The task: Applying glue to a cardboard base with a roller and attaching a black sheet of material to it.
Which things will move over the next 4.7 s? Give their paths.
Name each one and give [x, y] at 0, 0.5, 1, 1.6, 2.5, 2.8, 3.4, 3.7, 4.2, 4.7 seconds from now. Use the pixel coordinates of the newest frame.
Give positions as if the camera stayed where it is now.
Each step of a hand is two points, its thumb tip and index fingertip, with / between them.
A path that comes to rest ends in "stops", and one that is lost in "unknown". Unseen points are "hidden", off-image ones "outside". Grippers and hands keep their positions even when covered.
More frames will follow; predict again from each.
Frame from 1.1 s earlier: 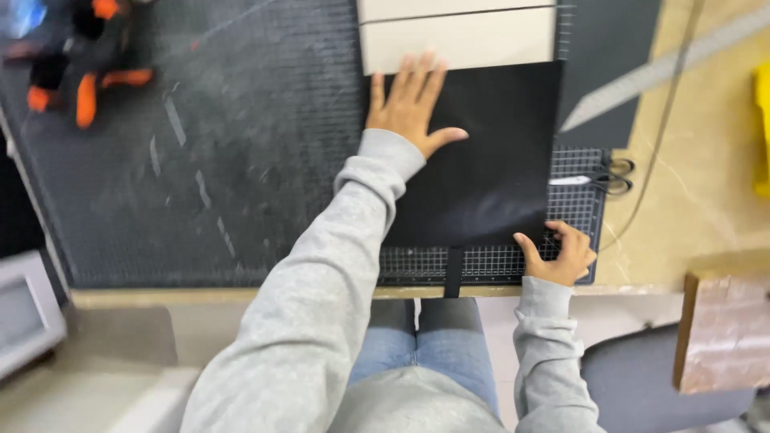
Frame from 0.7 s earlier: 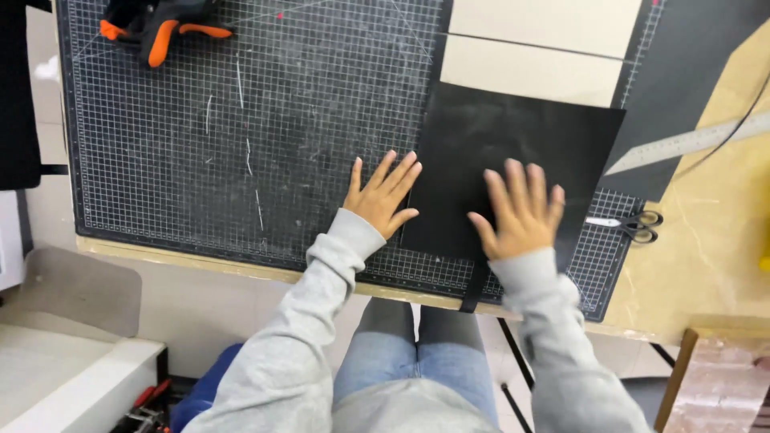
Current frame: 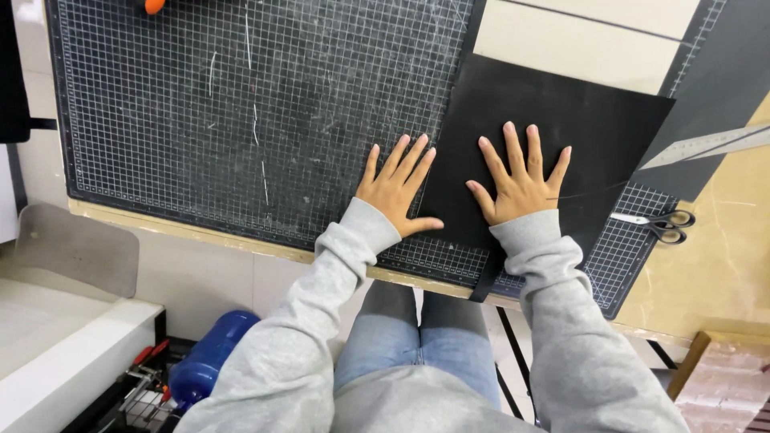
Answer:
left hand: [446, 226]/[437, 153] [456, 244]/[457, 226] [456, 248]/[458, 219] [477, 88]/[475, 40] [468, 62]/[460, 67] [467, 62]/[459, 69] [466, 61]/[461, 67] [465, 60]/[461, 66] [465, 59]/[462, 67] [469, 60]/[467, 61]
right hand: [469, 183]/[481, 140] [468, 183]/[481, 139] [506, 196]/[532, 155] [630, 115]/[645, 103] [629, 112]/[639, 109] stops

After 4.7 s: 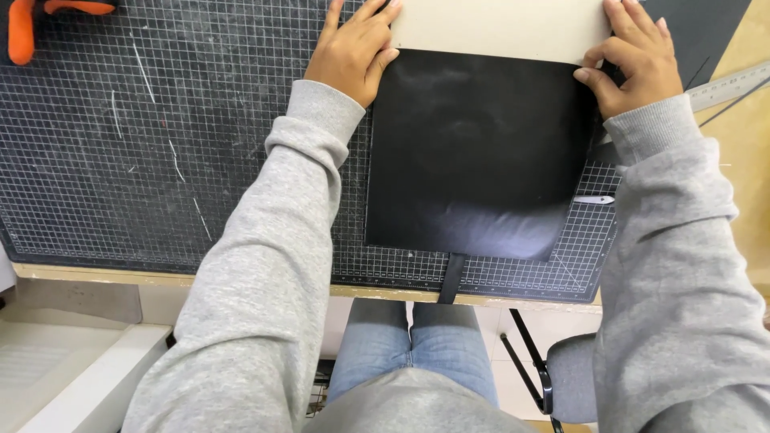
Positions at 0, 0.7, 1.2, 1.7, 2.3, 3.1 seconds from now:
left hand: [393, 46]/[390, 47] [392, 45]/[387, 49] [474, 185]/[482, 144] [468, 182]/[468, 134] [480, 143]/[473, 85] [450, 126]/[433, 69]
right hand: [580, 76]/[591, 70] [579, 73]/[591, 70] [460, 178]/[469, 135] [477, 139]/[503, 91] [488, 138]/[521, 91] [510, 123]/[543, 69]

